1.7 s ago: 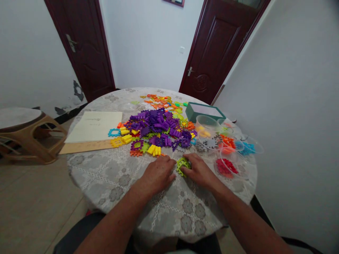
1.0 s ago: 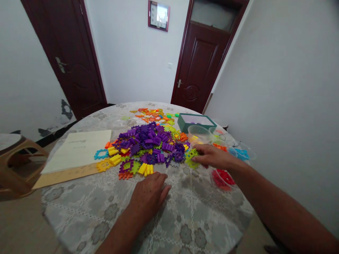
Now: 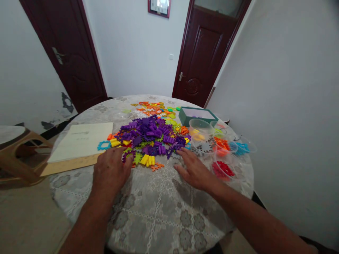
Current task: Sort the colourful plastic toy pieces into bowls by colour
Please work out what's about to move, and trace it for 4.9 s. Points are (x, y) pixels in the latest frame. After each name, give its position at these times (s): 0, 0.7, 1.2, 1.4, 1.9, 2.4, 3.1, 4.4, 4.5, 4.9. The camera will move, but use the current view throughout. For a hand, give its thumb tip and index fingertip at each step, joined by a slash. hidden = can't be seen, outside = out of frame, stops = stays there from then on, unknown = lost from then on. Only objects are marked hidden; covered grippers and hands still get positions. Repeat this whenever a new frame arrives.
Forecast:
bunch of purple toy pieces: (174, 147) (169, 151) (163, 172) (169, 172) (181, 170) (183, 171) hidden (167, 158) (167, 157) (152, 151)
yellow ribbed toy piece: (148, 161) (148, 161) (153, 163) (157, 163) (169, 164) stops
yellow ribbed toy piece: hidden hidden (149, 169) (154, 175) (165, 180) (169, 184) stops
left hand: (131, 155)/(126, 151) (132, 162)/(128, 155) (144, 168)/(142, 157) (150, 171)/(148, 160) (160, 174)/(160, 168) (166, 170)/(166, 163) (152, 167)/(153, 163) (174, 161)/(169, 154) (176, 164)/(170, 153) (155, 153)/(152, 147)
right hand: (178, 163)/(178, 150) (168, 151)/(175, 141) (168, 184)/(159, 173) (178, 187)/(168, 178) (187, 173)/(180, 161) (189, 170)/(182, 158) unknown

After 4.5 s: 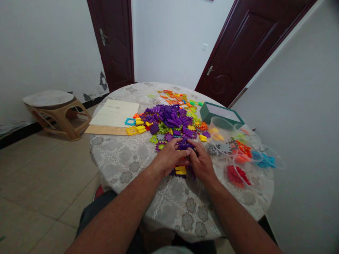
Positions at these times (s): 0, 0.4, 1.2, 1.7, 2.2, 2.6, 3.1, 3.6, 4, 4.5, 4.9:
bunch of purple toy pieces: (184, 145) (172, 135) (173, 140) (180, 148) (174, 141) (159, 133) (164, 136) (171, 141) (187, 134) hidden hidden
left hand: (193, 153)/(188, 142) (175, 138)/(172, 132) (174, 139)/(173, 135) (184, 143)/(182, 142) (174, 141)/(173, 135) (156, 131)/(158, 126) (160, 130)/(164, 128) (168, 134)/(172, 132) (170, 133)/(171, 134) (158, 137)/(158, 135) (158, 148)/(160, 140)
right hand: (189, 149)/(186, 141) (196, 153)/(194, 147) (192, 158)/(192, 152) (195, 151)/(197, 151) (195, 172)/(192, 162) (197, 180)/(197, 176) (185, 148)/(185, 141) (168, 146)/(172, 132) (184, 141)/(186, 138) unknown

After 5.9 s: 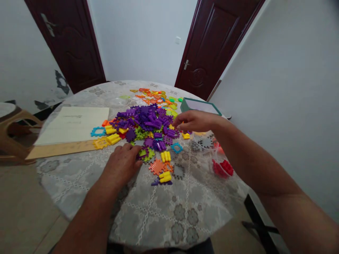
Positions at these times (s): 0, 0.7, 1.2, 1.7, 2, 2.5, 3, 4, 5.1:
bunch of purple tubes and tiles: (159, 145) (159, 145) (146, 148) (137, 147) (136, 147) (140, 147) (142, 148) (145, 148) (145, 144)
left hand: (139, 161)/(141, 151) (141, 160)/(141, 154) (144, 150)/(148, 147) (141, 145)/(139, 141) (142, 145)/(139, 141) (142, 147)/(141, 141) (140, 151)/(140, 142) (141, 147)/(141, 144) (136, 146)/(136, 140)
right hand: (179, 130)/(174, 130) (159, 151)/(160, 141) (149, 159)/(145, 144) (167, 146)/(168, 140) (165, 146)/(168, 138) (168, 145)/(166, 136) (170, 140)/(166, 139) (166, 141)/(163, 138) (162, 141)/(162, 137)

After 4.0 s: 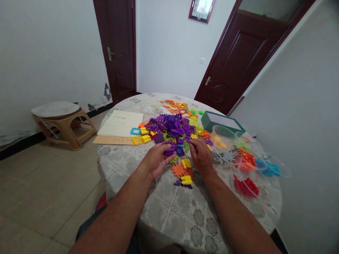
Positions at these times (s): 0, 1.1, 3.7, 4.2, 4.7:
bunch of purple tubes and tiles: (169, 150) (169, 147) (217, 121) hidden hidden
left hand: (171, 147)/(171, 144) (167, 145)/(167, 141) (176, 147)/(175, 149) (179, 160)/(178, 156) (187, 188)/(190, 175)
right hand: (191, 146)/(188, 143) (187, 145)/(186, 142) (226, 110)/(231, 108) (228, 113)/(229, 109) (202, 188)/(196, 174)

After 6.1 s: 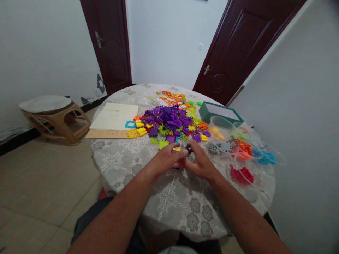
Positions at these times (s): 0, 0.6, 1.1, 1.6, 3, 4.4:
grey square toy tile: (186, 148) (158, 139) (188, 151) (221, 136) hidden hidden
yellow ribbed toy piece: (183, 151) (183, 151) (183, 151) (183, 151) (189, 146) (231, 121)
yellow ribbed toy piece: (175, 162) (175, 162) (175, 162) (175, 162) (179, 148) (228, 122)
left hand: (187, 150)/(185, 146) (160, 130)/(161, 132) (189, 146)/(190, 149) (173, 143)/(169, 139) (180, 153)/(176, 150) (162, 145)/(161, 143)
right hand: (186, 159)/(183, 147) (184, 156)/(180, 150) (183, 154)/(180, 151) (222, 138)/(221, 134) (179, 151)/(182, 145) (231, 123)/(228, 119)

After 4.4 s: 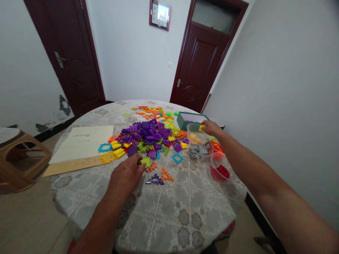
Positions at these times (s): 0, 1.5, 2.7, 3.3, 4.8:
blue square toy frame: (177, 158) (177, 161) (240, 139) hidden hidden
left hand: (143, 164)/(142, 162) (144, 171)/(144, 160) (147, 167)/(146, 157) (149, 168)/(149, 161) (148, 166)/(145, 155)
right hand: (204, 128)/(201, 125) (176, 166)/(174, 156) (239, 143)/(237, 135) (208, 178)/(199, 172) (160, 163)/(160, 161)

